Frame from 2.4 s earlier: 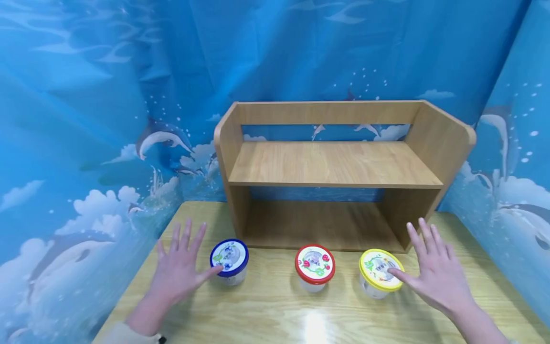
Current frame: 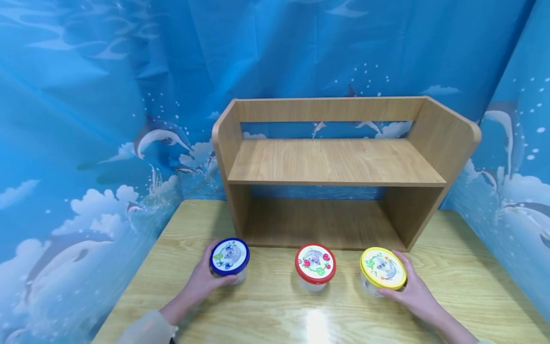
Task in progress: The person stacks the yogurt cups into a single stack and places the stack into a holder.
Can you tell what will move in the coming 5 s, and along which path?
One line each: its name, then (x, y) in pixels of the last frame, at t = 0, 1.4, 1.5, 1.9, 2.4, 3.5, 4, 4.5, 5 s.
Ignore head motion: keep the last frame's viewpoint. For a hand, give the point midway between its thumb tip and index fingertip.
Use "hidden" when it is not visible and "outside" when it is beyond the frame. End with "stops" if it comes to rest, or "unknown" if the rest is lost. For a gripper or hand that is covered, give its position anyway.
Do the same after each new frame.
yogurt cup with blue lid: (231, 261) (248, 251) (252, 249) (271, 241) (301, 239) (353, 232) (378, 238) (387, 248) (388, 252)
left hand: (226, 258) (244, 246) (248, 244) (268, 236) (298, 234) (351, 225) (375, 233) (385, 242) (388, 247)

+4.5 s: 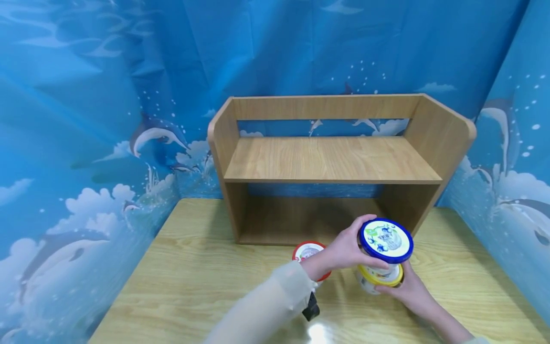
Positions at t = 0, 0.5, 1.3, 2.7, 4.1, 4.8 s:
left hand: (381, 240) (384, 244) (384, 243) (325, 239) (311, 258) (312, 260)

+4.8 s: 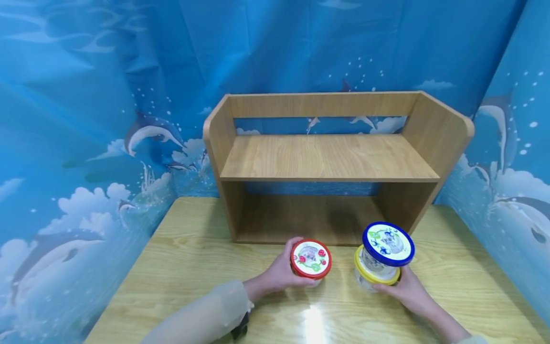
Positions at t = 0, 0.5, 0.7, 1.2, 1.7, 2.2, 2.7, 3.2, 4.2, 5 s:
yogurt cup with red lid: (311, 263) (311, 249) (313, 244) (321, 232) (335, 216) (353, 204) (375, 202) (397, 216) (402, 225) (401, 226)
left hand: (310, 259) (309, 244) (311, 239) (319, 225) (331, 207) (349, 194) (370, 192) (393, 206) (398, 215) (357, 204)

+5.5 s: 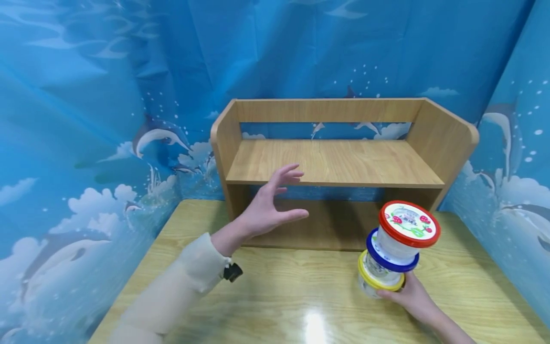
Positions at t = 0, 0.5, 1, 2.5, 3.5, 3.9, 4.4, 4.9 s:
yogurt cup with blue lid: (389, 258) (389, 258) (389, 258) (389, 258) (391, 240) (392, 225) (393, 206) (396, 184)
yogurt cup with red lid: (406, 231) (406, 231) (406, 231) (406, 231) (409, 208) (411, 190) (414, 166) (419, 135)
yogurt cup with yellow lid: (379, 279) (379, 279) (378, 278) (378, 279) (381, 263) (381, 251) (380, 239) (382, 221)
left hand: (303, 189) (244, 149) (218, 132) (220, 134) unknown
right hand: (382, 275) (381, 275) (381, 274) (381, 274) (383, 258) (384, 245) (381, 229) (385, 206)

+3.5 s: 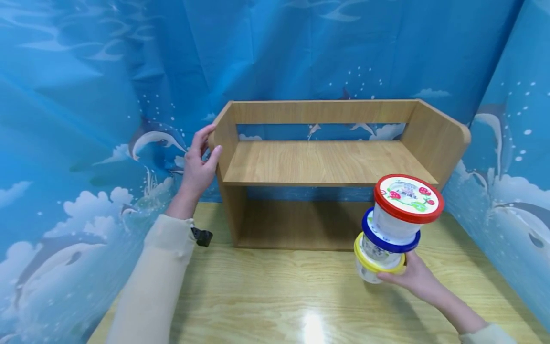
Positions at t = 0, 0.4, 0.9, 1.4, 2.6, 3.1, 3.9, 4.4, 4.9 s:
yogurt cup with blue lid: (388, 239) (388, 224) (388, 205) (392, 184) (387, 131) (371, 124) (347, 122) (346, 119) (345, 116)
yogurt cup with red lid: (405, 207) (406, 190) (408, 166) (413, 135) (407, 74) (385, 71) (356, 73) stops
yogurt cup with yellow lid: (377, 262) (377, 250) (376, 238) (378, 220) (372, 174) (360, 164) (343, 160) (339, 156) (338, 153)
right hand: (380, 257) (380, 244) (378, 229) (381, 206) (375, 155) (363, 146) (340, 141) (339, 138) (339, 134)

